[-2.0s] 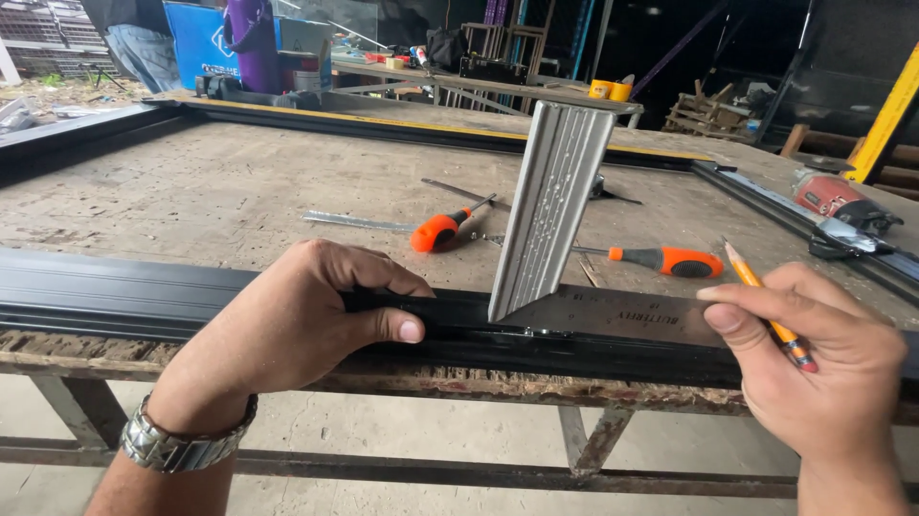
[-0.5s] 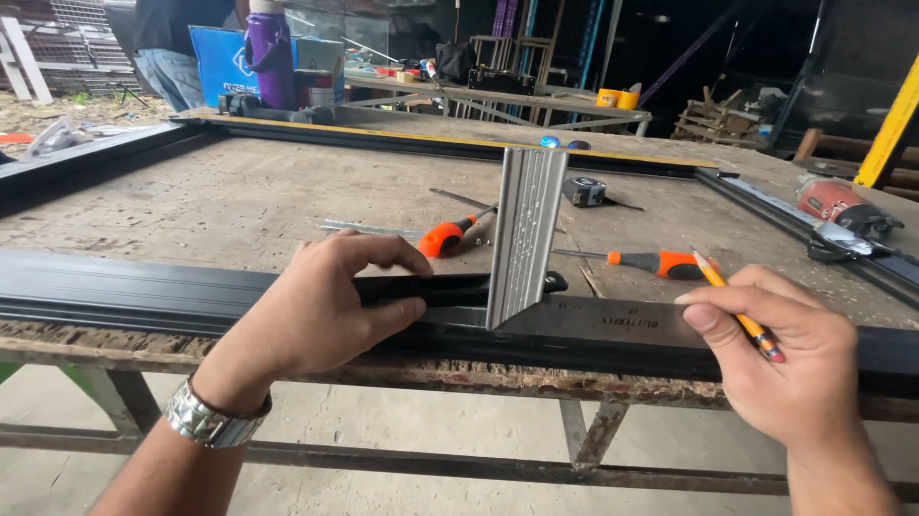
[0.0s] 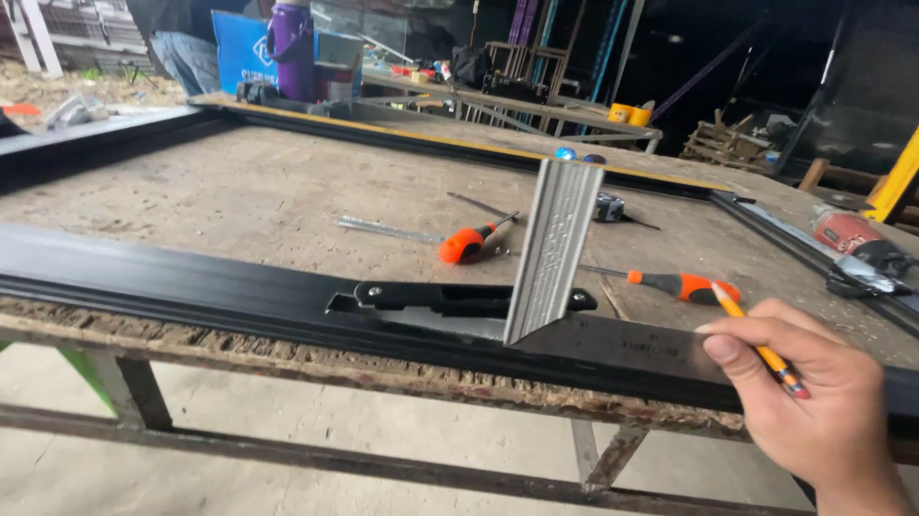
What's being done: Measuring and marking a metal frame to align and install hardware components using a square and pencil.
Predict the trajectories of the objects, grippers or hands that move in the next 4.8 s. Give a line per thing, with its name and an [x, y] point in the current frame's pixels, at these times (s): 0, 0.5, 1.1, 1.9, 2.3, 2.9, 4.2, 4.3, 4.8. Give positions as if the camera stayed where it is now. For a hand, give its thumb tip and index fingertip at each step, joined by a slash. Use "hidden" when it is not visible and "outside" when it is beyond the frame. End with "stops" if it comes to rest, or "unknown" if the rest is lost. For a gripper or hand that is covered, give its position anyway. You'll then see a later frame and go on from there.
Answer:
metal try square: [546, 304] [524, 299] [530, 304] [542, 303] [527, 306] [518, 308] stops
yellow pencil: [758, 341] [736, 331] [738, 342] [766, 360] [693, 390] [553, 449] [545, 422] stops
right hand: [710, 331]/[704, 334] [684, 328]/[686, 328] [688, 333]/[688, 335] [705, 354]/[728, 337] outside/[680, 499] [529, 436]/[542, 427] [526, 406]/[535, 400] stops

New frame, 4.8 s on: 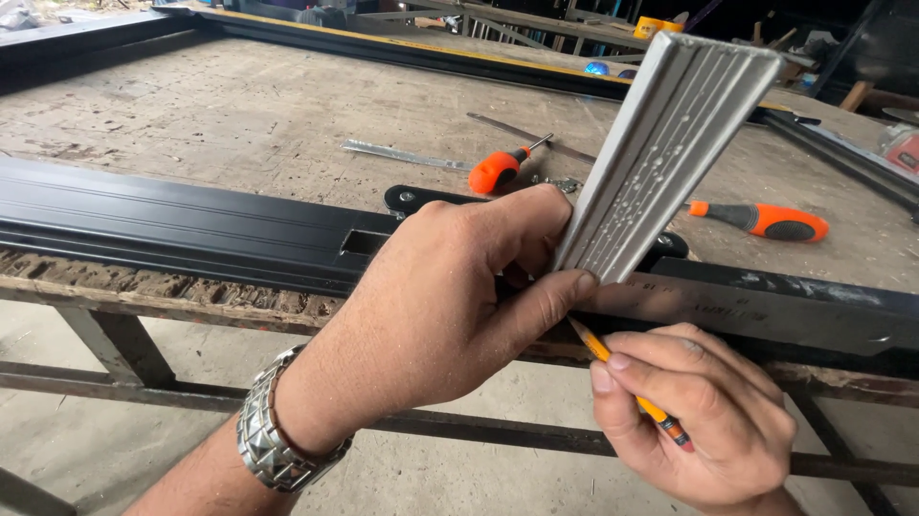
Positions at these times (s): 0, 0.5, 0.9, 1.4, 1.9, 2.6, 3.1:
metal try square: [617, 247] [615, 244] [614, 243] [616, 243] [617, 245] [620, 251] [182, 282]
yellow pencil: [632, 384] [744, 442] [649, 371] [643, 370] [643, 378] [908, 296] [869, 289]
left hand: [578, 280]/[529, 282] [575, 279]/[533, 277] [581, 278]/[529, 275] [581, 277]/[535, 275] [581, 278]/[536, 278] [570, 275]/[541, 274] [219, 326]/[155, 321]
right hand: [604, 366]/[617, 362] [689, 425]/[740, 413] [616, 348]/[637, 353] [607, 350]/[628, 353] [616, 357]/[635, 362] outside/[866, 296] [771, 357]/[827, 283]

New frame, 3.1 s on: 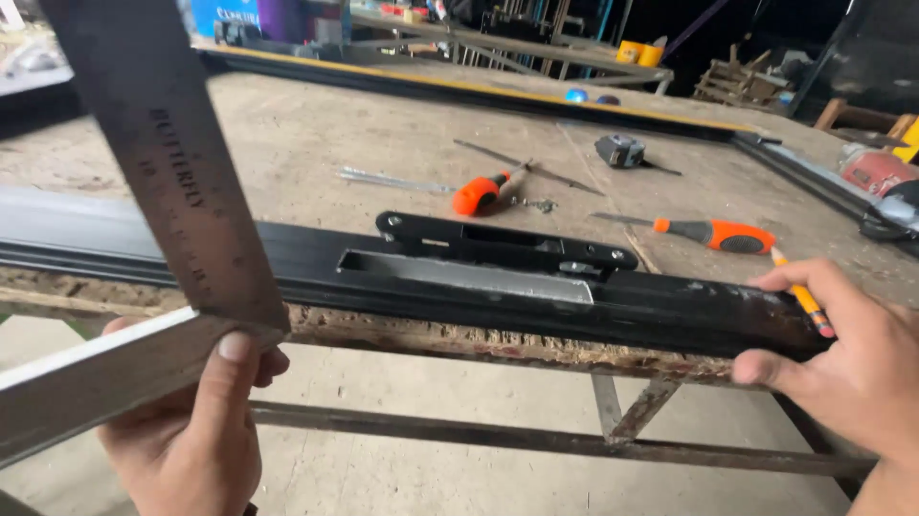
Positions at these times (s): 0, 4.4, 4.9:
metal try square: [208, 294] [207, 229] [207, 229]
left hand: [239, 330]/[184, 327] [229, 217]/[229, 228] [225, 214]/[230, 230]

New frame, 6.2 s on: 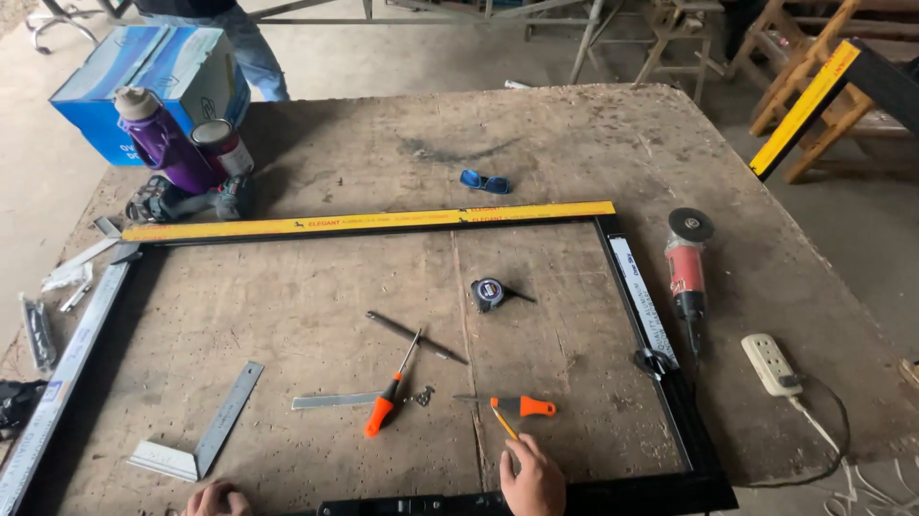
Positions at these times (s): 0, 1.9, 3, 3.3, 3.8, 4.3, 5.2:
left hand: [248, 489]/[245, 475] [224, 503]/[228, 497] [230, 499]/[231, 490] [230, 497]/[234, 489] [225, 496]/[229, 490] stops
right hand: [505, 454]/[505, 444] [509, 454]/[511, 452] [500, 457]/[502, 450] [500, 456]/[502, 447] [501, 454]/[503, 449] [505, 451]/[510, 439] [405, 497]/[404, 478]

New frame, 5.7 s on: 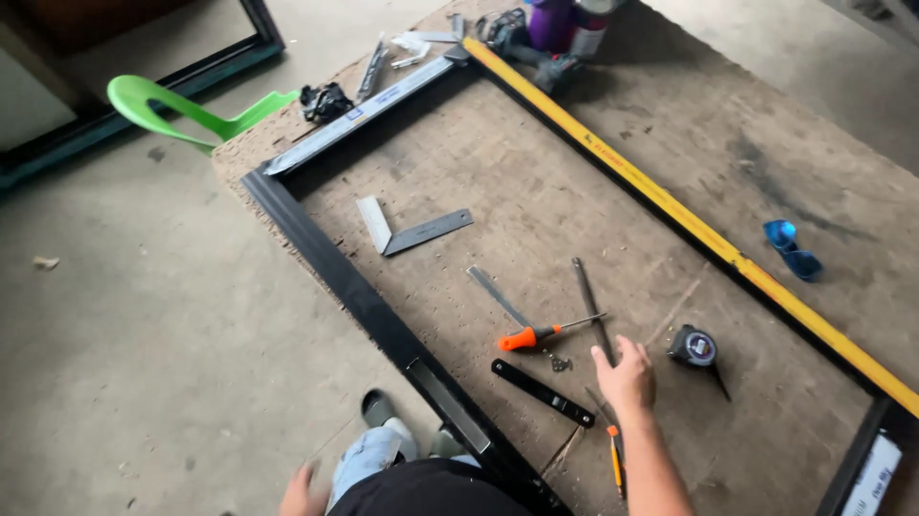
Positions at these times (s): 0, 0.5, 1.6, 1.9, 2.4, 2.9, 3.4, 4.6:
dark metal hand file: [592, 308] [592, 308] [598, 315] [623, 326] [540, 350] [421, 386] [413, 377] [427, 383]
left hand: [338, 474]/[319, 446] outside [356, 389]/[356, 398] [334, 285]/[308, 307] [339, 283]/[331, 309] stops
right hand: [596, 347]/[617, 336] [551, 397]/[559, 377] [613, 367]/[623, 336] [637, 363]/[651, 374] [532, 430]/[511, 390] [457, 409]/[440, 407] [448, 432]/[435, 393] [461, 457]/[444, 405]

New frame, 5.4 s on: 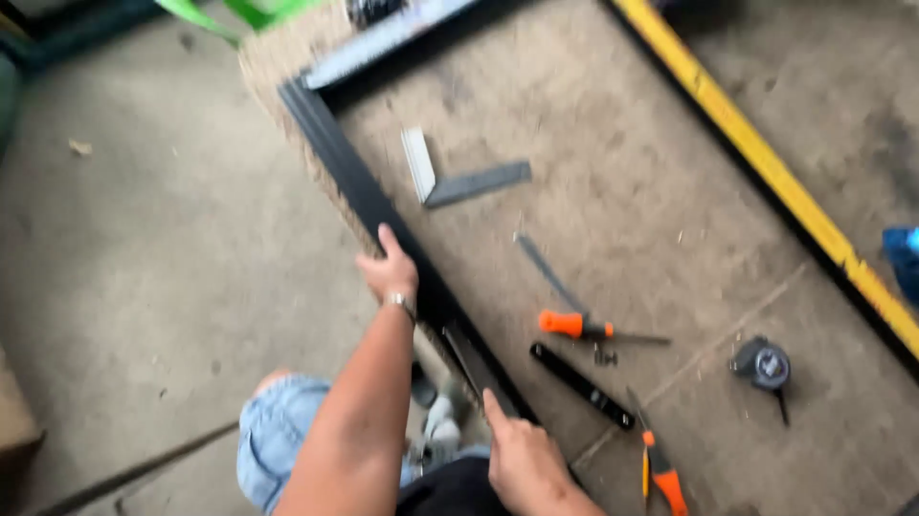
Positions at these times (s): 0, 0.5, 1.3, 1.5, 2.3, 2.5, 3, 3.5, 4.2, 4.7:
dark metal hand file: [471, 364] [470, 364] [465, 359] [459, 348] [457, 356] [459, 350] [500, 381] [497, 400] [487, 399] [487, 396]
right hand: [501, 442]/[487, 393] [491, 419]/[482, 380] [470, 397]/[468, 368] [464, 376]/[464, 350] [462, 392]/[464, 361] [465, 390]/[464, 357] [526, 409]/[507, 385] [527, 470]/[521, 434] [494, 454]/[495, 416] [496, 457]/[498, 417]

